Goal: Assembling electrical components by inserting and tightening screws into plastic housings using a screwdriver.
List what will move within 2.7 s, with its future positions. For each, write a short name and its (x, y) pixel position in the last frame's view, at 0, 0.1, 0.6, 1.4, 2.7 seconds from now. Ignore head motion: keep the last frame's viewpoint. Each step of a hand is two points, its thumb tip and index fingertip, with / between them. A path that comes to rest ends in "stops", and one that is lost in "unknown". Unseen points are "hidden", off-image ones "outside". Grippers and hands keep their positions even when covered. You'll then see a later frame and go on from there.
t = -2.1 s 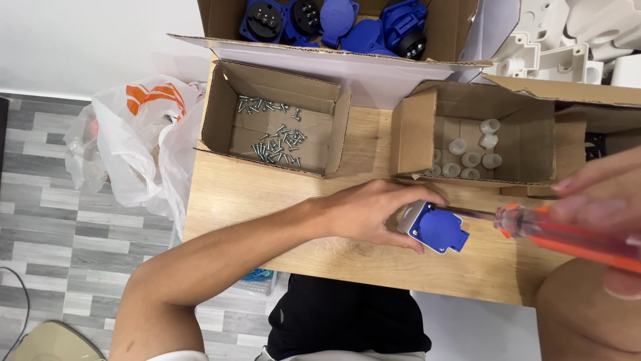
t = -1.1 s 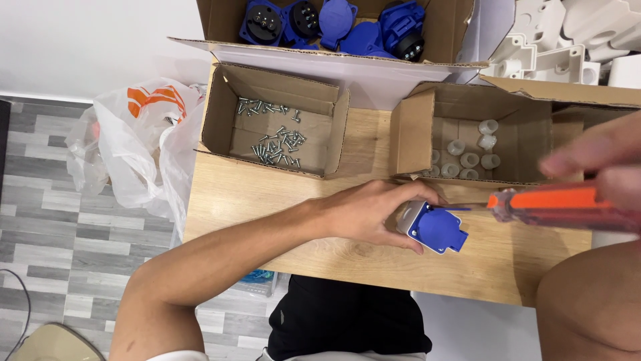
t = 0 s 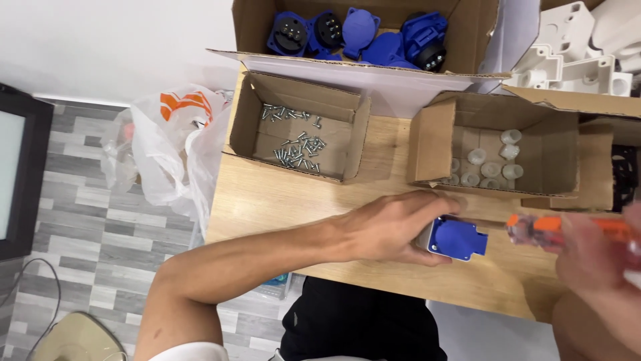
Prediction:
orange-handled screwdriver: (541, 229) (539, 228) (528, 226) outside (609, 203)
assembled blue and white socket: (453, 238) (452, 239) (445, 235) (459, 252) (461, 243)
left hand: (443, 264)/(457, 212) (444, 263)/(460, 211) (448, 263)/(457, 208) (423, 237)/(416, 230) (461, 269)/(468, 215)
right hand: (594, 218)/(595, 229) (562, 238)/(557, 239) (504, 258)/(528, 205) (640, 273)/(616, 259) (625, 144)/(610, 145)

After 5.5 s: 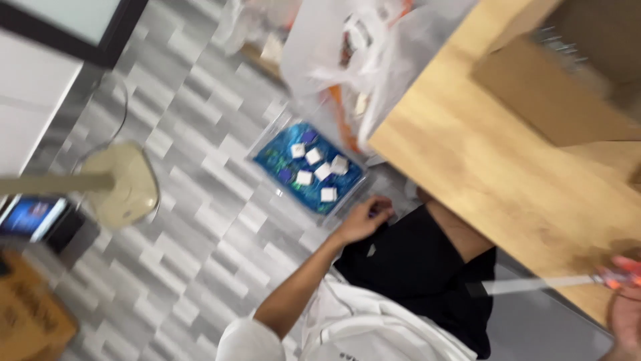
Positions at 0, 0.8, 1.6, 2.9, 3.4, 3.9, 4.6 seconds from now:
orange-handled screwdriver: (586, 280) outside outside stops
left hand: (391, 212)/(390, 204) (505, 263)/(508, 238) (582, 279)/(525, 237) (519, 255)/(517, 222) (528, 257)/(516, 238) (594, 343)/(622, 313) (631, 311)/outside
right hand: outside/(638, 268) outside outside outside outside outside outside

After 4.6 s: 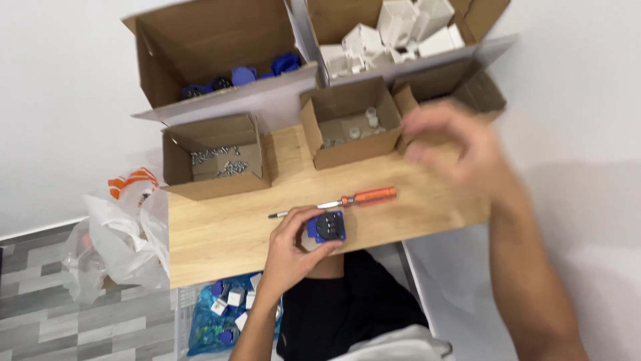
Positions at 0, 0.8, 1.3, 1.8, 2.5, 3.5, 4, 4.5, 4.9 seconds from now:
blue socket with black core: (327, 227) (317, 227) (324, 228) (329, 228) (329, 225) (323, 206) stops
black rubber gasket: hidden hidden hidden (405, 142) (335, 220) (328, 212) stops
left hand: (341, 245)/(324, 212) (337, 242)/(325, 213) (342, 243)/(326, 215) (347, 243)/(331, 214) (324, 225)/(323, 222) (317, 216)/(322, 216) (329, 223)/(321, 212) (328, 222)/(323, 220) (327, 223)/(326, 233)
right hand: (411, 153)/(410, 132) (434, 111)/(435, 111) (461, 91)/(452, 78) (427, 148)/(430, 130) (351, 214)/(344, 209) (342, 212)/(339, 218) (339, 211)/(338, 216) (339, 210)/(338, 219) (340, 213)/(342, 223)

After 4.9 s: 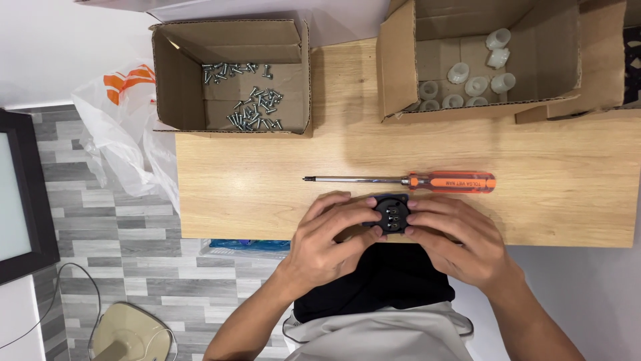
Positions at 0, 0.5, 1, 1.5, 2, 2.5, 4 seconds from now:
blue socket with black core: (391, 214) (391, 217) (388, 216) (384, 226) (400, 233) (408, 234) (394, 247)
black rubber gasket: (391, 214) (391, 217) (388, 216) (383, 228) (398, 234) (408, 236) (395, 249)
left hand: (385, 228)/(380, 240) (373, 236)/(378, 244) (369, 233)/(372, 238) (371, 242)/(370, 220) (387, 244)/(400, 223) (396, 240)/(403, 231) (395, 262)/(411, 232)
right hand: (409, 222)/(407, 235) (411, 230)/(406, 238) (411, 236)/(406, 240) (410, 241)/(408, 215) (419, 230)/(413, 217) (426, 228)/(423, 221) (551, 144)/(554, 144)

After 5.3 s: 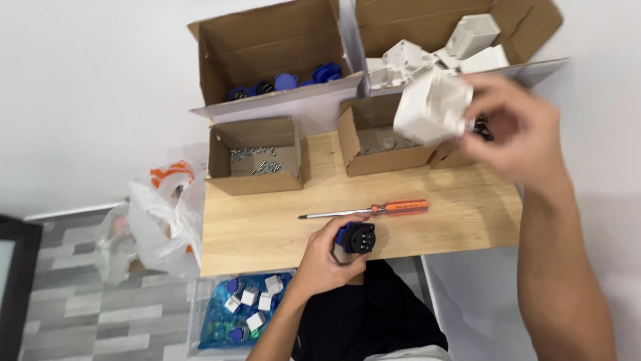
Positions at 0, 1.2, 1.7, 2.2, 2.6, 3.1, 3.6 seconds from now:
blue socket with black core: (357, 238) (359, 236) (377, 233) (376, 233) (376, 235) (375, 237) (372, 238)
white plastic housing: (434, 105) (381, 231) (385, 240) (383, 239) (381, 239) (374, 246) (369, 250)
left hand: (365, 255)/(364, 218) (374, 258)/(360, 221) (389, 249)/(388, 223) (389, 250)/(388, 223) (388, 254)/(381, 229) (384, 255)/(381, 232) (380, 254)/(380, 233)
right hand: (463, 132)/(467, 122) (388, 245)/(382, 215) (388, 249)/(384, 209) (390, 249)/(384, 211) (389, 249)/(384, 211) (398, 243)/(382, 210) (389, 140)/(397, 132)

